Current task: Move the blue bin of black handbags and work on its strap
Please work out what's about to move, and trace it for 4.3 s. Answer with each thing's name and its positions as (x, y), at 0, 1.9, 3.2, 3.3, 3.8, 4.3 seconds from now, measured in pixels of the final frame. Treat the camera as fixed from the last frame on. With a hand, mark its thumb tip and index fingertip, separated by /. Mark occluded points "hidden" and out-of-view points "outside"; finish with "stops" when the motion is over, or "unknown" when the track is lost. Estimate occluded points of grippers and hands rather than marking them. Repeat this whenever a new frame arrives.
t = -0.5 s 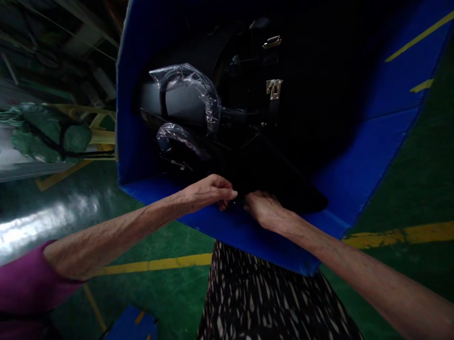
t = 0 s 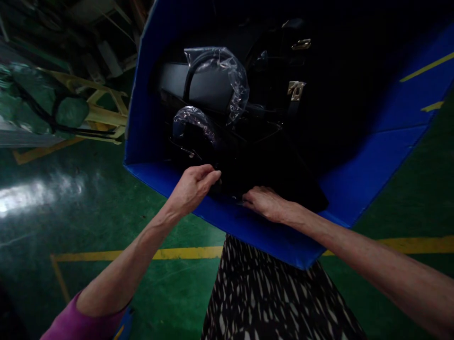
small metal thread snips: (243, 200) hidden hidden hidden (247, 205) (276, 211)
black strap: hidden (224, 196) (232, 192) (227, 183) hidden hidden
left hand: (222, 175)/(219, 187) (209, 191)/(206, 199) (232, 196)/(232, 201) (227, 191)/(229, 197) (236, 189)/(239, 192) (251, 206)/(262, 208)
right hand: (246, 207)/(249, 209) (235, 205)/(240, 206) unknown

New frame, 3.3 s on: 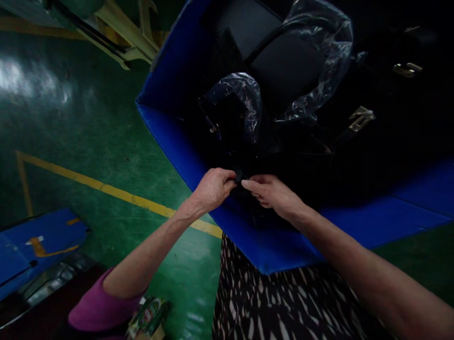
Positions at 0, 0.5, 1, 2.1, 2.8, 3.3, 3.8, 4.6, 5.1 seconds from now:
small metal thread snips: hidden (244, 205) (273, 225) (243, 206) (234, 194) (231, 193) (229, 193) (226, 192) (233, 191)
left hand: (235, 185)/(234, 191) (239, 184)/(239, 187) (249, 208)/(258, 214) (223, 186)/(227, 189) unknown
right hand: (242, 186)/(251, 192) (249, 212)/(248, 208) (272, 229)/(282, 235) (247, 210)/(247, 211) (240, 198)/(241, 204) (240, 200)/(238, 203) (233, 193)/(233, 197) (224, 195)/(231, 197) (232, 195)/(238, 197)

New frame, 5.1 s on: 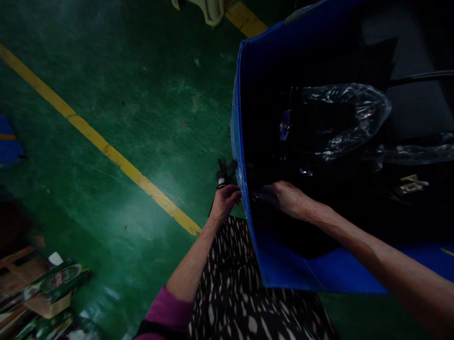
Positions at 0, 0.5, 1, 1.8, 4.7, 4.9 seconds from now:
small metal thread snips: (263, 194) (263, 196) (265, 200) (264, 204) (244, 229) (238, 226)
left hand: (241, 192)/(242, 193) (234, 192)/(233, 195) (240, 196)/(241, 199) (241, 190)/(239, 198) (224, 192)/(221, 184) (215, 184)/(217, 183)
right hand: (263, 197)/(266, 202) (264, 200)/(267, 205) (267, 206)/(269, 210) (264, 207)/(263, 210) (228, 232)/(235, 245) (221, 224)/(223, 234)

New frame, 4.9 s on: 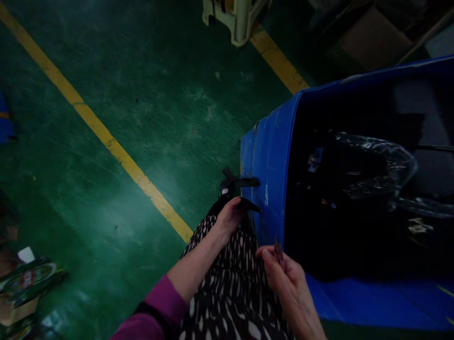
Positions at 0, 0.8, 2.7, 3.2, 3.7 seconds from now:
black strap: (248, 205) (248, 216) (254, 208) stops
left hand: (243, 203)/(242, 201) (248, 226)/(249, 216) (245, 207)/(247, 208) (244, 200)/(245, 207) (259, 193)/(257, 189)
right hand: (265, 249)/(259, 257) (254, 228)/(248, 217) (251, 231)/(246, 214) unknown

